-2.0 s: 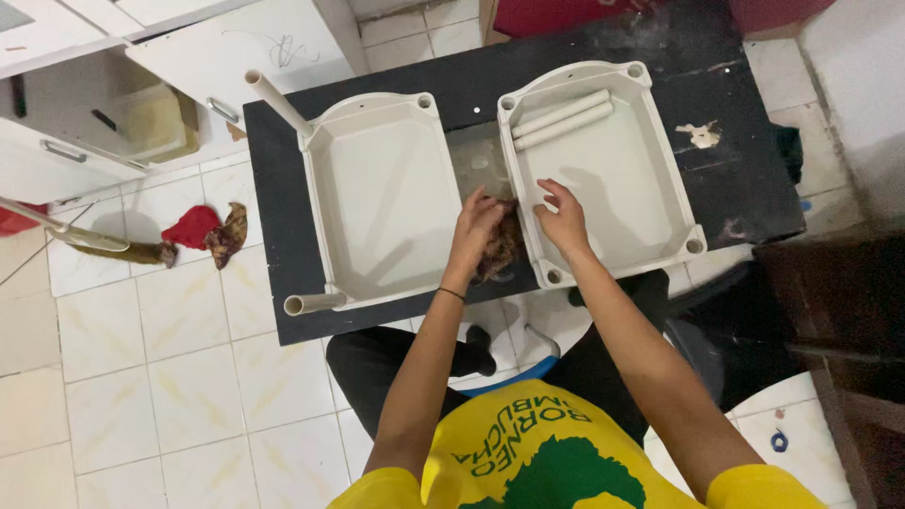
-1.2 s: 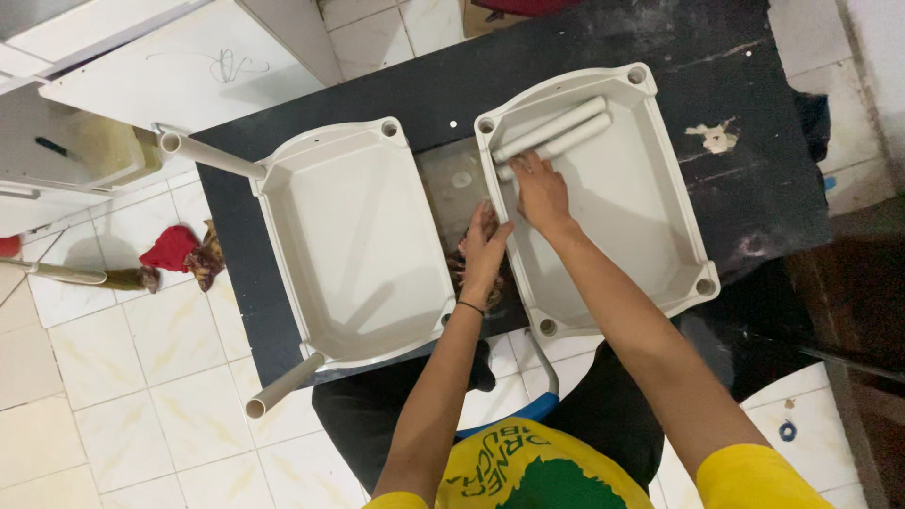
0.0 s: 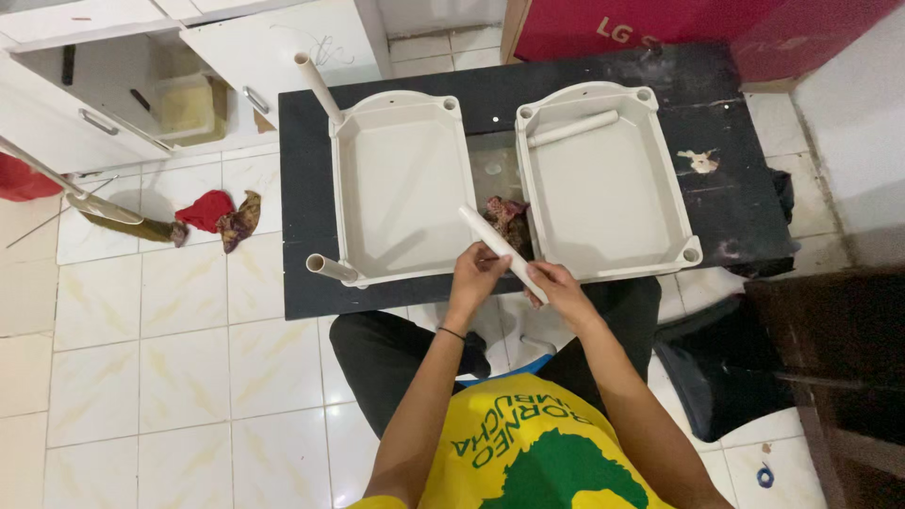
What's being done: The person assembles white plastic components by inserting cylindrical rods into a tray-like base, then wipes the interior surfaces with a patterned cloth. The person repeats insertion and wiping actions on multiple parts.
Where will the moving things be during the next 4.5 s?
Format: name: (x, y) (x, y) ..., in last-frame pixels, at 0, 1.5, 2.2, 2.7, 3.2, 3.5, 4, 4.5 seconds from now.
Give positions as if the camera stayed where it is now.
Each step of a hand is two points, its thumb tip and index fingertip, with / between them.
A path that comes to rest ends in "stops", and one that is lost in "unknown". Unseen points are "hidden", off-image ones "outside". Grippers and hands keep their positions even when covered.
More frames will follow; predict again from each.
white plastic rod: (503, 254) (497, 264) (467, 256) (464, 243) (468, 247) (471, 249) (475, 254) (486, 227)
left hand: (508, 258)/(500, 251) (464, 280)/(455, 254) (471, 276)/(470, 251) (503, 258)/(498, 239) (511, 254)/(500, 226) (512, 249)/(499, 221) (464, 279)/(462, 277) (458, 283)/(436, 267)
right hand: (529, 269)/(519, 271) (509, 272)/(510, 257) (467, 234)/(462, 231) (444, 218)/(449, 214) (429, 228)/(446, 228) (433, 227)/(448, 225) (462, 254)/(475, 239) (482, 213)/(478, 208)

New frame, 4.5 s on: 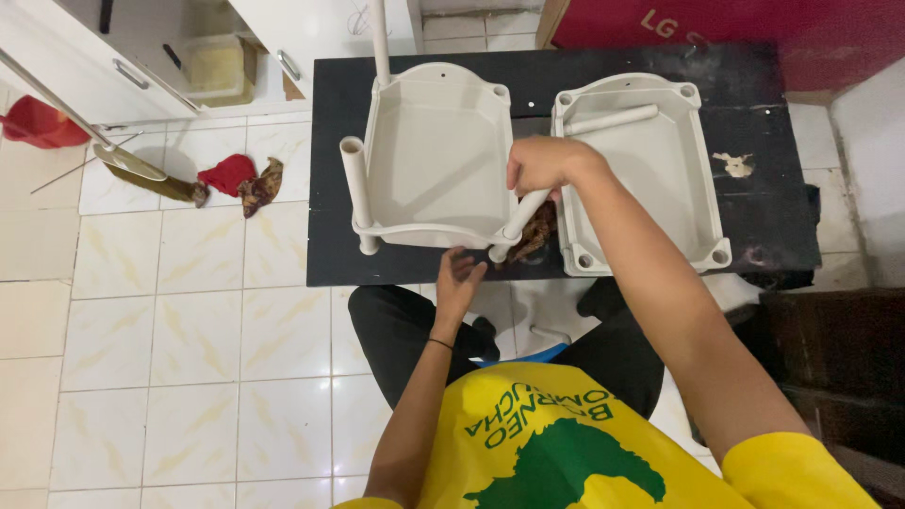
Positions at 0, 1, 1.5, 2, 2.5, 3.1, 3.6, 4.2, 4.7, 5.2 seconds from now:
white plastic tray with attached posts: (438, 160) (436, 117) (445, 146) (451, 151) (465, 159) (460, 166) (471, 162) (461, 156) (460, 157) (471, 153)
white plastic rod: (527, 208) (517, 121) (525, 205) (543, 220) (572, 237) (576, 244) (581, 245) (579, 228) (584, 226) (576, 227)
left hand: (483, 267)/(462, 249) (432, 175)/(410, 175) (439, 197)/(421, 216) (421, 202)/(406, 166) (403, 201)/(416, 176) (417, 204)/(419, 170) (459, 249)/(452, 174) (471, 231)/(445, 167) (446, 238)/(482, 201) (430, 210)/(443, 165)
right hand: (520, 196)/(516, 191) (533, 92)/(518, 91) (547, 222)/(543, 198) (555, 236)/(557, 217) (516, 252)/(522, 235) (529, 265)/(528, 259) (522, 266)/(527, 252) (513, 251)/(515, 232) (530, 251)/(537, 242) (513, 244)/(518, 223)

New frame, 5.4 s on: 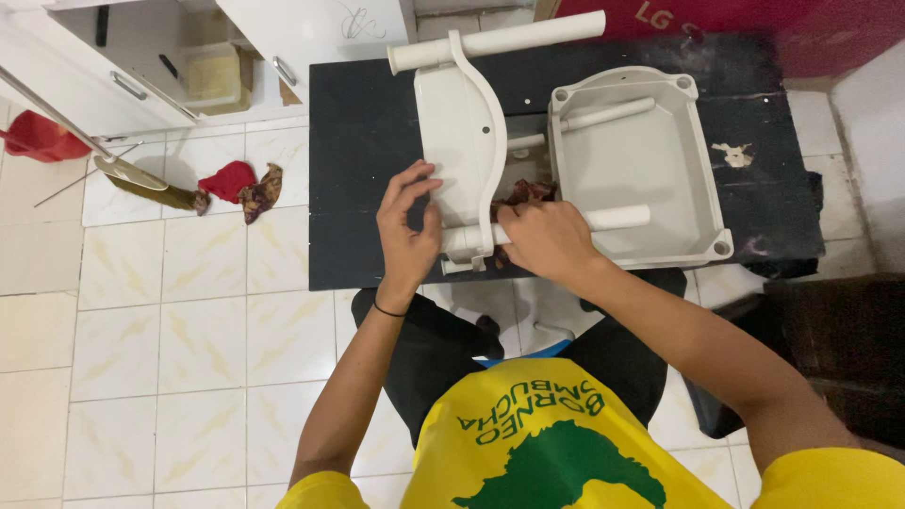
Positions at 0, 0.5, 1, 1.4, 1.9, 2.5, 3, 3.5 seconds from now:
white plastic tray with attached posts: (461, 150) (461, 146) (450, 148) (456, 147) (457, 139) (464, 148) (450, 131) (442, 124)
white plastic rod: (571, 225) (573, 227) (561, 211) (566, 216) (570, 196) (582, 52) outside (474, 9)
left hand: (431, 207)/(443, 183) (459, 220)/(467, 187) (422, 245)/(417, 196) (489, 252)/(430, 200) (486, 258)/(444, 215) (482, 278)/(451, 245) (468, 243)/(448, 226) (440, 200)/(431, 194)
right hand: (509, 243)/(514, 224) (517, 251)/(520, 237) (503, 232)/(499, 211) (519, 247)/(512, 235) (473, 265)/(471, 255) (470, 216)/(465, 199) (453, 164)/(459, 114) (515, 187)/(512, 169)

